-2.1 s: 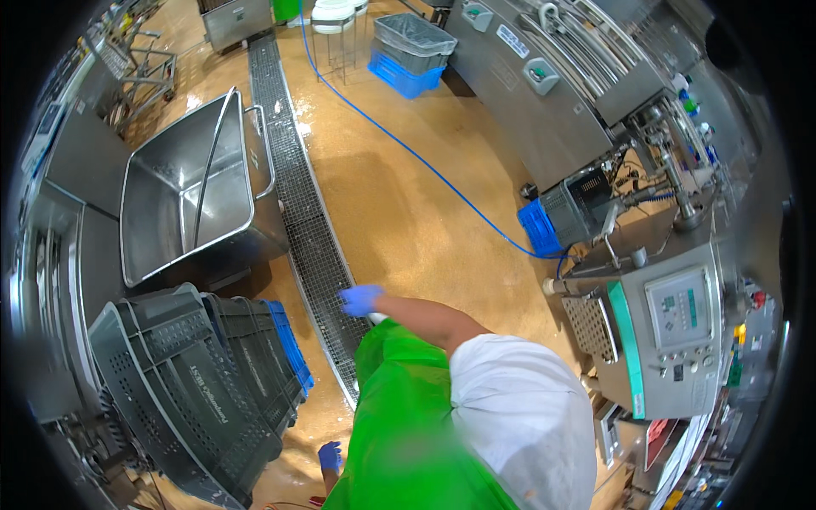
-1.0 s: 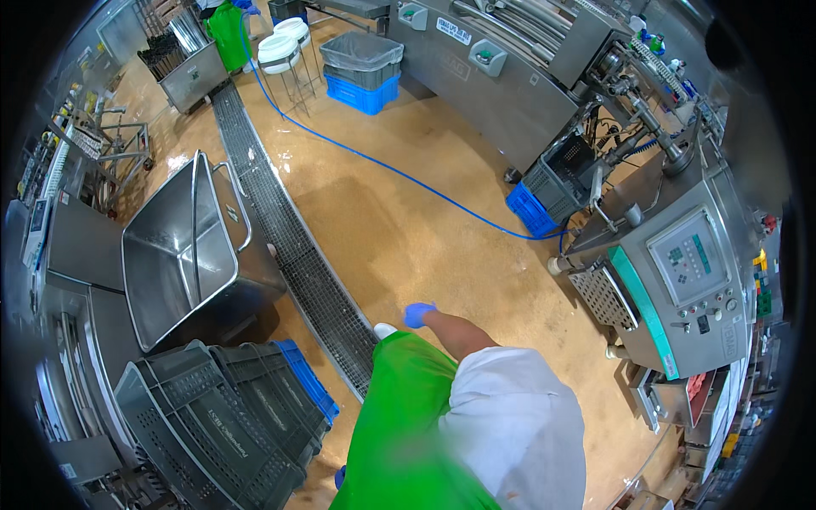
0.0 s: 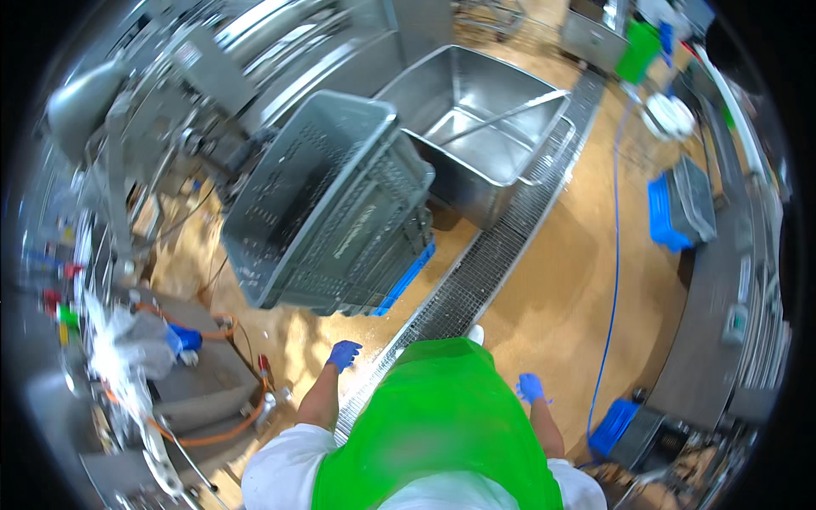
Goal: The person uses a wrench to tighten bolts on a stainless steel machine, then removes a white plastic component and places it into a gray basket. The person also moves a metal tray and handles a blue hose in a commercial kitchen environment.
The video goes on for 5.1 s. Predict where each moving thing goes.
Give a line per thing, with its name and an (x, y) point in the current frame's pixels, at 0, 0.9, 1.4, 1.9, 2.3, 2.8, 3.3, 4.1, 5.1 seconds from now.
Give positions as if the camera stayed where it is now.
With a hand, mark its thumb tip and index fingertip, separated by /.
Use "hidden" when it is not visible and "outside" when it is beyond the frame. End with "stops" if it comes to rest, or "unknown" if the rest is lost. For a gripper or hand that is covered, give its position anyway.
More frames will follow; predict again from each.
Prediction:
empty gray perforated crate: (319, 198) (319, 198) (319, 198) (319, 198) (319, 198) (319, 198) (319, 198) (319, 198) (332, 211)
left hand: (354, 345)/(360, 347) (328, 344)/(333, 343) (344, 326)/(345, 326) (343, 343)/(347, 342) (347, 349)/(345, 353) (373, 362)/(380, 362) (368, 388)/(376, 385) (365, 379)/(375, 374) (268, 294)/(261, 281)
right hand: (519, 376)/(516, 381) (506, 346)/(506, 349) (507, 366)/(506, 370) (510, 366)/(510, 371) (514, 341)/(512, 346) (537, 346)/(536, 349) (522, 329)/(522, 330) (547, 370)/(548, 370) (545, 355)/(544, 360)

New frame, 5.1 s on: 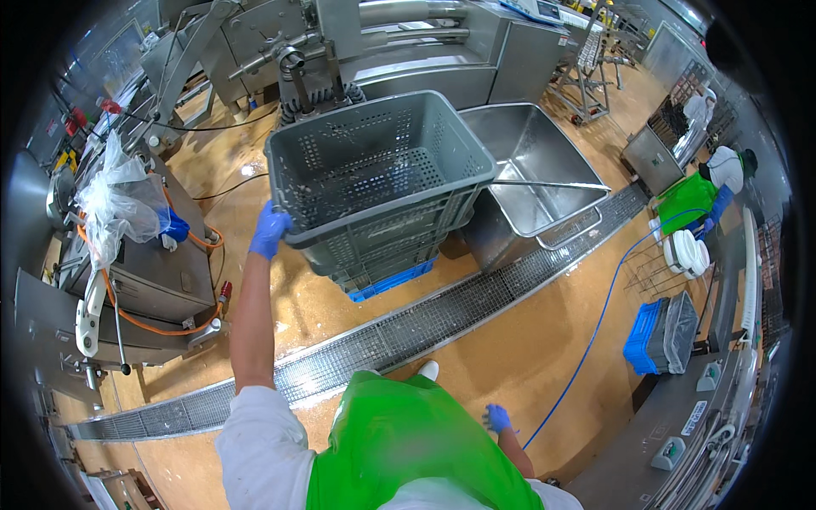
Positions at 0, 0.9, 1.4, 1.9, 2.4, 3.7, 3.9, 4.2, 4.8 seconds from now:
empty gray perforated crate: (379, 178) (251, 385) (238, 449) (281, 451) (267, 464) (314, 503) (289, 483) (238, 412) (287, 250)
gray crate of bluish plastic strips: (386, 249) (386, 249) (382, 208) (367, 245) (278, 350) (281, 300) (280, 287) stops
empty gray perforated crate: (389, 270) (389, 270) (389, 270) (389, 270) (389, 270) (389, 270) (389, 270) (399, 241) (449, 318)
left hand: (284, 217)/(284, 203) (208, 420)/(197, 408) (237, 489)/(233, 491) (268, 490)/(271, 493) (268, 494)/(269, 495) outside outside (230, 472)/(218, 467) (243, 316)/(237, 300)
right hand: (488, 403)/(485, 407) (382, 253)/(387, 260) (393, 236)/(393, 241) (391, 267)/(387, 269) (319, 374)/(322, 372) (301, 306)/(306, 302) (318, 272)/(327, 256) (343, 275)/(354, 278) (481, 300)/(487, 320)

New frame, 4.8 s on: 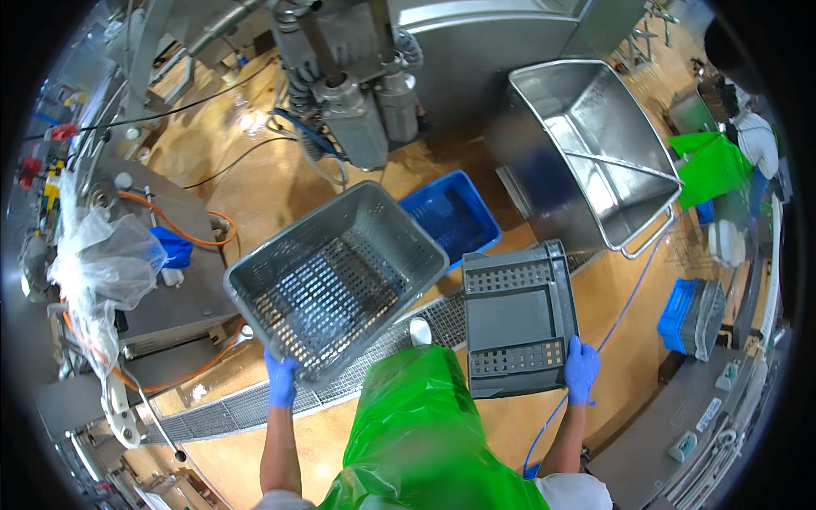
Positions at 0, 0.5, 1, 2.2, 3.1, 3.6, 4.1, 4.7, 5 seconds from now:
empty gray perforated crate: (334, 280) (432, 240) (444, 230) hidden hidden (472, 378) (535, 401) (588, 417) (606, 421)
empty gray perforated crate: (519, 321) (544, 370) (617, 330) (419, 175) (525, 344) (585, 440) (617, 452) (657, 447) (656, 446)
blue plastic crate: (451, 219) hidden hidden hidden hidden hidden hidden (595, 399) (611, 388)
left hand: (294, 365)/(279, 342) (379, 292)/(365, 279) (392, 275)/(377, 261) (341, 238)/(319, 211) (427, 226)/(436, 195) (527, 336)/(544, 307) (574, 379)/(587, 348) (630, 403)/(641, 380) (636, 413)/(646, 391)
right hand: (573, 337)/(575, 354) (594, 413)/(589, 427) (662, 417)/(645, 431) (377, 287)/(387, 274) (461, 365)/(470, 372) (536, 447)/(530, 450) (556, 445)/(554, 455) (604, 451)/(598, 460) (599, 454)/(597, 459)

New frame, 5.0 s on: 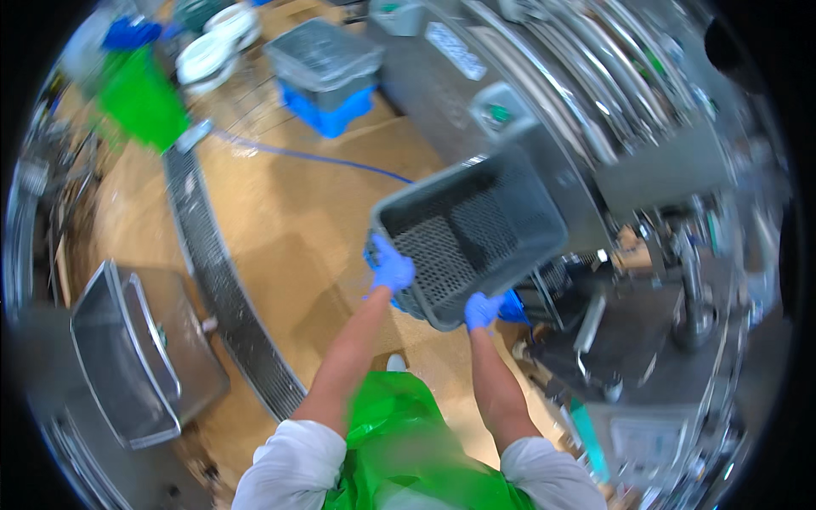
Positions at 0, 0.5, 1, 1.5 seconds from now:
empty gray perforated crate: (418, 303) (417, 284) stops
empty gray perforated crate: (469, 236) (458, 278) stops
blue plastic crate: (380, 278) (395, 289) stops
left hand: (407, 260)/(376, 237) (356, 354)/(350, 350) (421, 456)/(426, 453) (482, 451)/(479, 451)
right hand: (482, 293)/(494, 288) (501, 279)/(519, 270) (458, 302)/(459, 294) (393, 419)/(386, 407)

